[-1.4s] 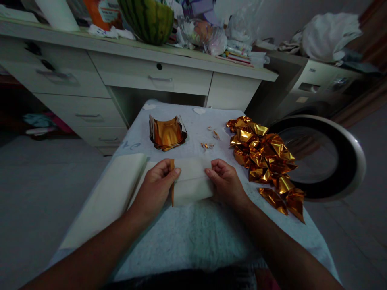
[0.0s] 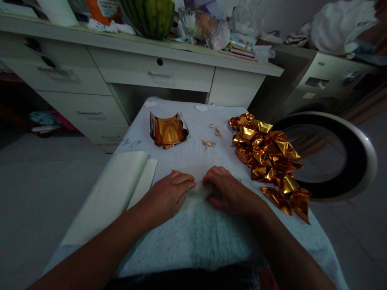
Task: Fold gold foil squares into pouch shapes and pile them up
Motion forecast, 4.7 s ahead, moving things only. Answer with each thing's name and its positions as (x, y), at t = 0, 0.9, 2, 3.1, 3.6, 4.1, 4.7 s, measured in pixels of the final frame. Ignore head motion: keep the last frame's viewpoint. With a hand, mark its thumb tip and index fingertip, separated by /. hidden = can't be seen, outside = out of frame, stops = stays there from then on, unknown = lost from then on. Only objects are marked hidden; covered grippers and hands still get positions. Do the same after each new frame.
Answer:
gold foil sheet with white backing: (198, 184) (194, 180) (187, 179) (186, 179) (186, 180) (187, 179) (190, 179)
right hand: (214, 198)/(205, 188) (201, 188)/(201, 192) (200, 183)/(200, 183) (199, 180)/(200, 181) (199, 180)/(200, 180) (199, 180)/(200, 180) (203, 177)/(206, 180)

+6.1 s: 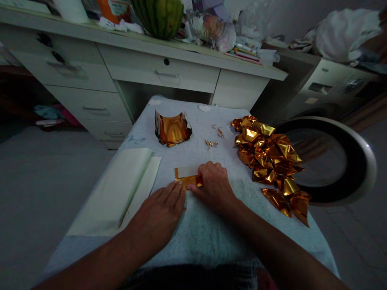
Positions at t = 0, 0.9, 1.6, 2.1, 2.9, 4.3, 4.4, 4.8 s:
gold foil sheet with white backing: (189, 178) (193, 177) (193, 176) (195, 172) (194, 175) stops
left hand: (179, 205)/(185, 192) (182, 200)/(186, 192) (185, 189)/(191, 187) (183, 180)/(191, 175) (193, 190)/(197, 186) (193, 180)/(192, 185) stops
right hand: (188, 183)/(199, 178) (214, 181)/(213, 174) (208, 186)/(203, 182) (212, 182)/(204, 180) (204, 188)/(199, 189) (202, 179)/(204, 182) stops

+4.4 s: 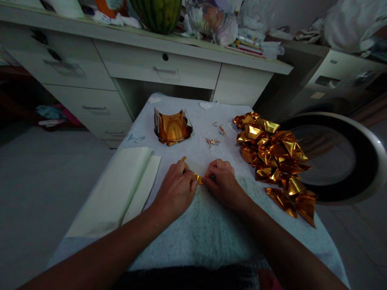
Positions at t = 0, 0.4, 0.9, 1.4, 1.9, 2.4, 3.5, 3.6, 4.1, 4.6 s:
left hand: (194, 180)/(194, 185) (193, 180)/(193, 185) (192, 181)/(192, 185) (189, 183)/(195, 181) (193, 181)/(199, 182) (192, 182)/(200, 182) (194, 180)/(198, 180) (191, 174)/(194, 171) (185, 171)/(184, 153) (188, 171)/(188, 155)
right hand: (203, 178)/(206, 181) (203, 179)/(206, 182) (202, 178)/(206, 182) (202, 178)/(206, 181) (200, 181)/(206, 178) (201, 179)/(206, 171) (203, 178)/(207, 171) (202, 179)/(207, 170) (206, 179)/(207, 169) (210, 171)/(214, 161)

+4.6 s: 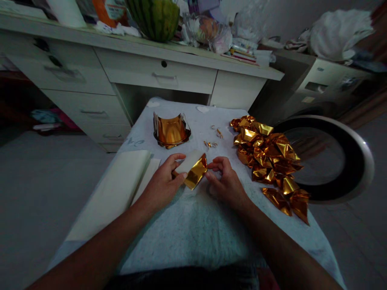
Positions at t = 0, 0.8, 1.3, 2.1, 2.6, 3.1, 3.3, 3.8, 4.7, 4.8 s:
gold foil sheet with white backing: (193, 171) (200, 173) (199, 179) (196, 178) stops
left hand: (187, 173)/(187, 158) (190, 187)/(201, 179) (193, 193)/(195, 196) (189, 192)/(191, 193) (189, 188)/(189, 192) (187, 187)/(187, 192) (186, 187)/(187, 192) (186, 188)/(194, 186) stops
right hand: (208, 173)/(212, 162) (210, 171)/(210, 169) (207, 177)/(203, 177) (201, 191)/(200, 191) (200, 187)/(201, 188) (201, 186)/(200, 187) (201, 186)/(199, 185) (200, 184)/(198, 186) (199, 186)/(196, 180) (200, 185)/(196, 178)

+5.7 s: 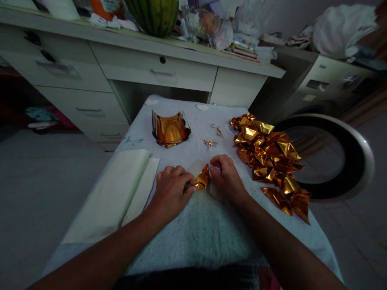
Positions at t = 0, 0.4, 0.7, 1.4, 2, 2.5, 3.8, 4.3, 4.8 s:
gold foil sheet with white backing: (199, 176) (198, 177) (199, 175) (198, 170) (197, 166) (191, 168) (194, 177) stops
left hand: (193, 187)/(194, 186) (192, 186)/(190, 169) (193, 186)/(191, 176) (185, 166)/(185, 166) (192, 173)/(191, 166) (188, 173)/(185, 159) (188, 184)/(196, 171) (186, 187)/(189, 189) (189, 192)/(188, 192)
right hand: (212, 169)/(210, 165) (208, 172)/(207, 166) (207, 172)/(208, 162) (205, 178)/(208, 171) (204, 173)/(209, 166) (211, 178)/(206, 164) (193, 190)/(195, 189) stops

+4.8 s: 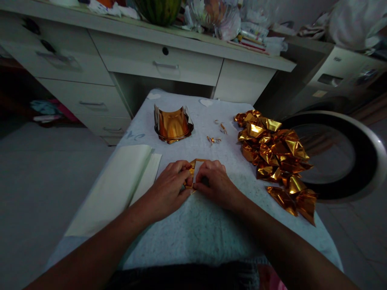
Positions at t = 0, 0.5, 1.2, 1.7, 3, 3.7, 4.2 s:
left hand: (191, 188)/(190, 189) (192, 190)/(192, 187) (191, 190)/(191, 188) (190, 190)/(190, 188) (187, 172)/(189, 173) (182, 173)/(189, 174) (188, 183)/(194, 184)
right hand: (194, 184)/(197, 185) (194, 184)/(197, 184) (199, 183)/(199, 176) (208, 174)/(204, 168) (212, 170)/(211, 168) (206, 179)/(203, 182) (203, 195)/(200, 184)

